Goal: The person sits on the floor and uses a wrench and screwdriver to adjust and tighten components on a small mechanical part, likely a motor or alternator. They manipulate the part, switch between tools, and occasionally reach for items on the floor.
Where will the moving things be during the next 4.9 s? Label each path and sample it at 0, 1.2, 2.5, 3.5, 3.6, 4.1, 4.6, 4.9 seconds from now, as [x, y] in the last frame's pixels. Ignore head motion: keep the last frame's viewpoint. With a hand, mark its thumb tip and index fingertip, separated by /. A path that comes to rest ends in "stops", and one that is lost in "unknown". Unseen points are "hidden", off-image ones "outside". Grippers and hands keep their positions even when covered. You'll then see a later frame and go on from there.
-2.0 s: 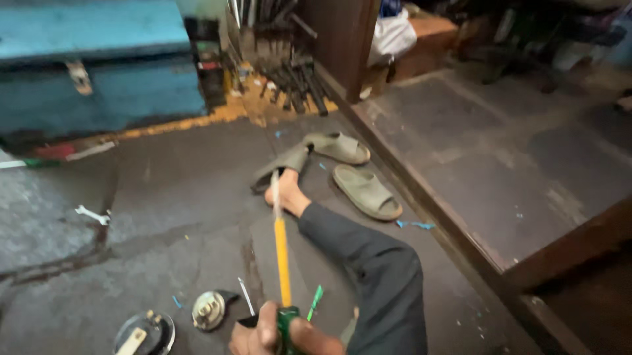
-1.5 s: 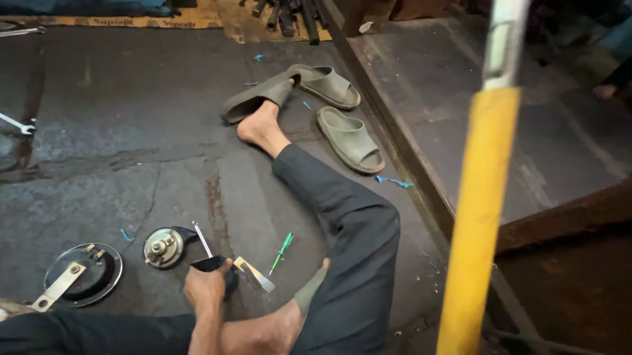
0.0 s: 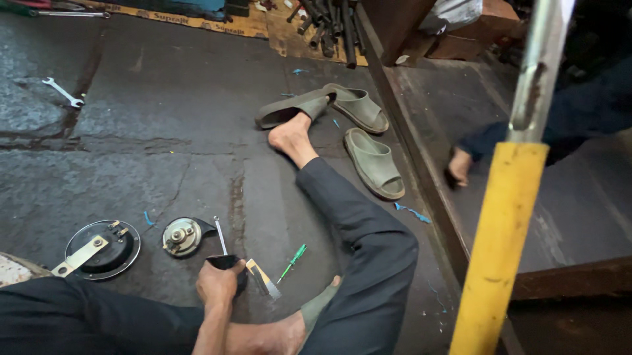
screwdriver with green handle and yellow shaft: [486, 291] [261, 280] [245, 274] [240, 274] [240, 274] [242, 274] [250, 271] [252, 267]
black snail horn: [228, 271] [227, 283] [233, 288] [235, 288] [235, 287] [236, 288] [242, 291] [240, 293]
left hand: [242, 262]/[223, 264] [236, 272]/[229, 267] [244, 277]/[239, 271] [245, 276]/[239, 271] [246, 276]/[238, 272] [247, 277]/[240, 273] [254, 282]/[248, 278] [253, 283]/[247, 278]
right hand: [280, 88]/[260, 76] [280, 289]/[287, 268] [259, 275]/[251, 248] [251, 276]/[247, 244] [251, 275]/[246, 246] [253, 277]/[242, 258] [275, 265]/[271, 254] [276, 270]/[274, 255]

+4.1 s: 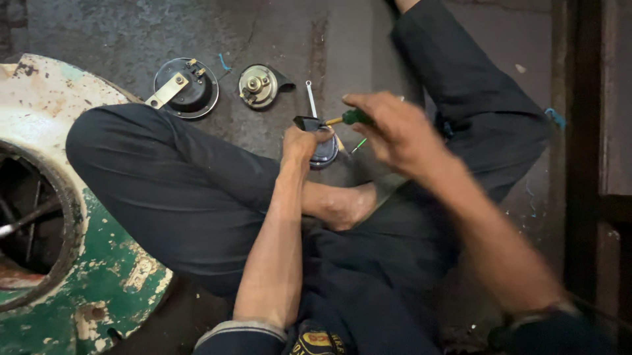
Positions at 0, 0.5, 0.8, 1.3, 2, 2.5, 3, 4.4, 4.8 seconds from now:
screwdriver with green handle and yellow shaft: [341, 119] [344, 121] [346, 118] [351, 120] [347, 121] [354, 125] [355, 127] stops
right hand: [352, 126]/[344, 99] [374, 119]/[370, 106] [374, 125]/[373, 109] [363, 119]/[378, 108] [363, 133]/[379, 122] [389, 131]/[396, 123] [390, 131]/[397, 128] [392, 137]/[396, 134] [392, 140]/[397, 135]

